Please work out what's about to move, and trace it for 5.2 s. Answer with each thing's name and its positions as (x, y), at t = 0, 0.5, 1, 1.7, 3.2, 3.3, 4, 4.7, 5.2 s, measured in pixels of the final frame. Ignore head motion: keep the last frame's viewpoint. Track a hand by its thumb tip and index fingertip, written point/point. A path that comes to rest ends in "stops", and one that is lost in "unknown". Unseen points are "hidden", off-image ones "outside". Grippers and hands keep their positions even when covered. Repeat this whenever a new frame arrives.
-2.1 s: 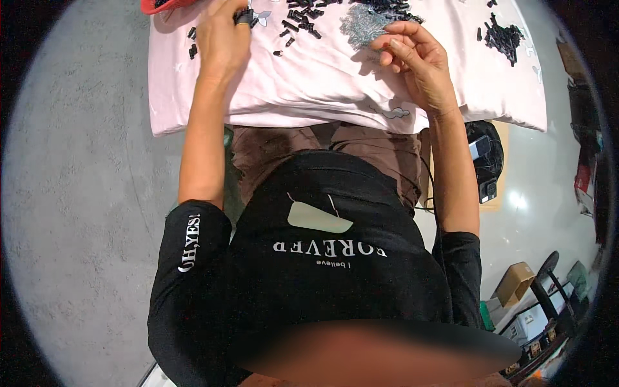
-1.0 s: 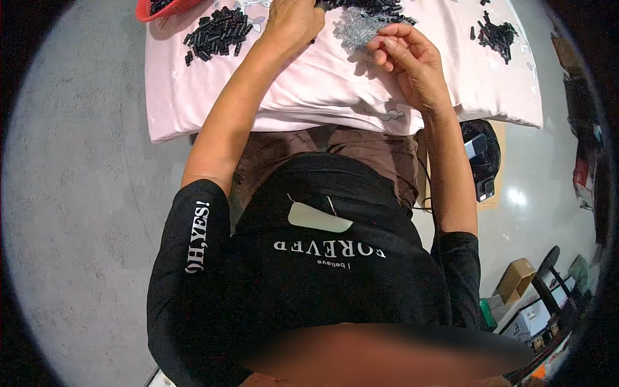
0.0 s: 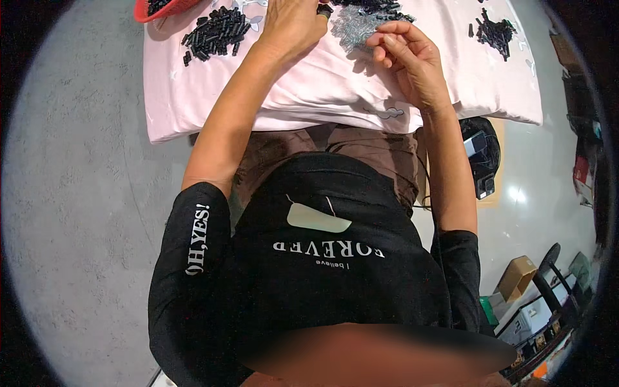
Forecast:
small black plastic clip piece: hidden hidden (383, 31) (386, 29) hidden hidden (358, 42) (364, 39) (364, 39)
left hand: (322, 8)/(325, 3) (339, 15)/(351, 11) (378, 37)/(380, 36) (354, 61)/(367, 57) (330, 42)/(346, 30) (331, 42)/(348, 30) (345, 39)/(355, 30) (346, 42)/(358, 29) (353, 36)/(358, 29)
right hand: (390, 37)/(379, 28) (388, 38)/(381, 27) (381, 43)/(379, 30) (394, 34)/(386, 24) (383, 40)/(372, 33) (381, 40)/(370, 34) (367, 44)/(362, 39) stops

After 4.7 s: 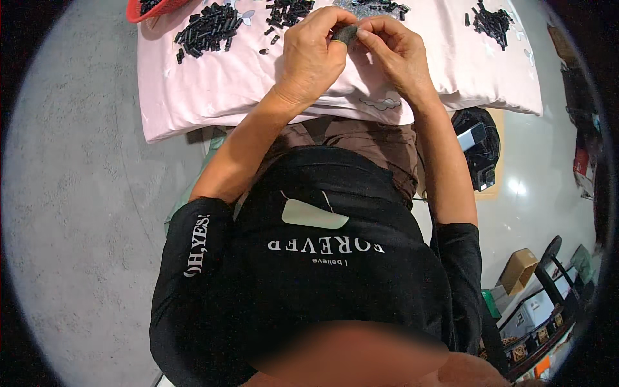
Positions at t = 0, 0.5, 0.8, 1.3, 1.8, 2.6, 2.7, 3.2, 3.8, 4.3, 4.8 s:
left hand: (338, 34)/(351, 20) (346, 27)/(351, 20) (346, 27)/(350, 22) (352, 31)/(354, 23) (338, 30)/(344, 23) (332, 34)/(339, 26) (330, 39)/(343, 24) (335, 37)/(349, 24) (291, 16)/(299, 12) (294, 30)/(303, 26) (339, 35)/(344, 26)
right hand: (362, 33)/(358, 30) (364, 34)/(359, 29) (366, 34)/(360, 27) (369, 32)/(362, 28) (363, 36)/(359, 32) (373, 29)/(364, 24) stops

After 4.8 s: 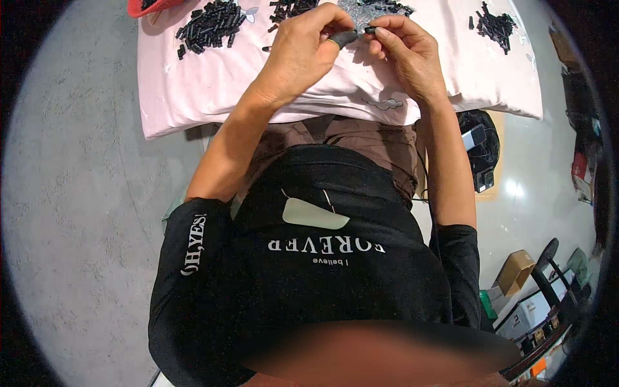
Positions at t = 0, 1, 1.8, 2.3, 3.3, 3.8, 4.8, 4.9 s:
small black plastic clip piece: (370, 30) (371, 32) (373, 34) (376, 35) (384, 41) hidden hidden hidden
small black plastic clip piece: (355, 33) (366, 33) (369, 34) (373, 36) (383, 44) hidden hidden hidden
pile of black plastic clips: (211, 26) (211, 26) (211, 26) (211, 26) (211, 26) (211, 26) (195, 35) (193, 36)
left hand: (344, 34)/(349, 25) (352, 40)/(359, 34) (361, 40)/(363, 34) (369, 45)/(368, 37) (363, 47)/(389, 31) (289, 19)/(299, 3) (222, 23)/(224, 8) (220, 24)/(222, 9)
right hand: (380, 31)/(370, 24) (379, 34)/(372, 25) (381, 35)/(376, 26) (383, 35)/(379, 22) (390, 40)/(387, 30) (394, 31)/(381, 8) stops

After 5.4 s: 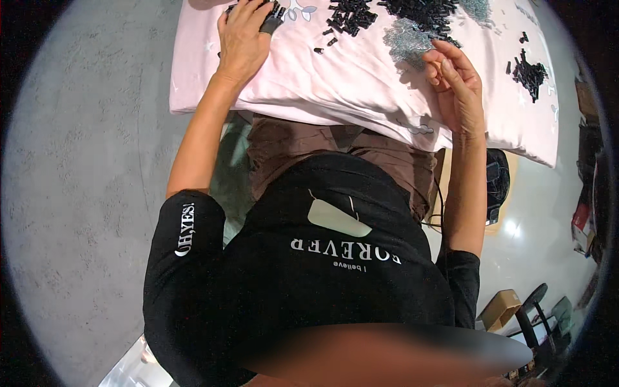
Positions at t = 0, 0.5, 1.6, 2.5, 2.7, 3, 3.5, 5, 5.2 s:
small black plastic clip piece: hidden hidden hidden (424, 61) (432, 55) (440, 52) (432, 51) (421, 59) (420, 57)
left hand: (270, 23)/(272, 4) (271, 19)/(278, 0) (346, 13)/(359, 7) (406, 54)/(430, 52) (389, 43)/(403, 34) (376, 62)/(397, 60) (379, 65)/(396, 61) (342, 36)/(355, 26) (307, 30)/(319, 21)
right hand: (445, 61)/(434, 43) (444, 60)/(434, 41) (446, 58)/(434, 41) (432, 62)/(431, 51) (439, 57)/(436, 45) (448, 56)/(443, 46) (439, 58)/(435, 46) (428, 64)/(421, 53) (427, 62)/(421, 52)

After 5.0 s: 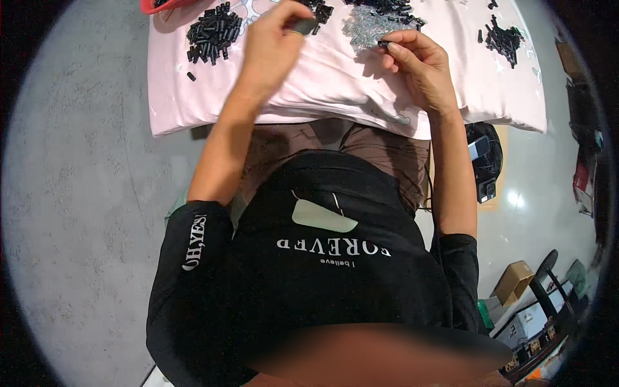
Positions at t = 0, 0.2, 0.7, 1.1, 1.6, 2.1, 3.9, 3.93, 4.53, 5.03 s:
small black plastic clip piece: (384, 44) (382, 42) (383, 42) (382, 42) (384, 42) (383, 45) (388, 47) (389, 47) (390, 53) (392, 54)
small black plastic clip piece: hidden hidden hidden (353, 42) (378, 43) (378, 45) (384, 50) (385, 50) (389, 56) (391, 57)
left hand: (302, 37)/(312, 24) (268, 37)/(278, 26) (279, 45)/(297, 32) (334, 49)/(350, 38) (357, 48)/(372, 34) (365, 51)/(373, 41) (380, 60)/(380, 47) (382, 59)/(380, 47) (365, 60)/(395, 45) (369, 59)/(399, 41)
right hand: (391, 47)/(383, 39) (390, 46)/(382, 37) (390, 44)/(381, 36) (392, 45)/(384, 36) (394, 46)/(385, 36) (394, 47)/(386, 37) (397, 45)/(389, 35) (397, 45)/(389, 34) (396, 51)/(392, 39) (398, 55)/(397, 45)

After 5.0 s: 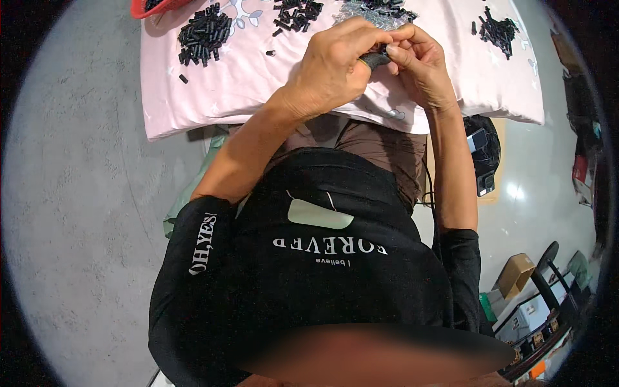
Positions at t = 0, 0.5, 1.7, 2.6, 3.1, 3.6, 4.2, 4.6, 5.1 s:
small black plastic clip piece: (383, 48) (233, 27) hidden hidden hidden hidden hidden hidden hidden
small black plastic clip piece: (382, 51) (233, 29) hidden hidden hidden hidden hidden hidden hidden
small black plastic clip piece: hidden hidden (357, 39) (388, 31) (377, 33) (370, 35) (368, 38) (373, 36) (348, 59)
left hand: (360, 54)/(390, 35) (227, 39)/(233, 19) (332, 41)/(350, 27) (332, 48)/(348, 41) (319, 46)/(339, 34) (326, 41)/(344, 26) (325, 37)/(342, 25) (294, 44)/(308, 36) (315, 43)/(331, 34)
right hand: (390, 49)/(388, 39) (390, 38)/(376, 22) (375, 43)/(370, 30) (395, 33)/(389, 24) (383, 36)/(377, 28) (376, 37)/(370, 28) (375, 38)/(369, 32) (378, 37)/(372, 32) (355, 60)/(352, 51)

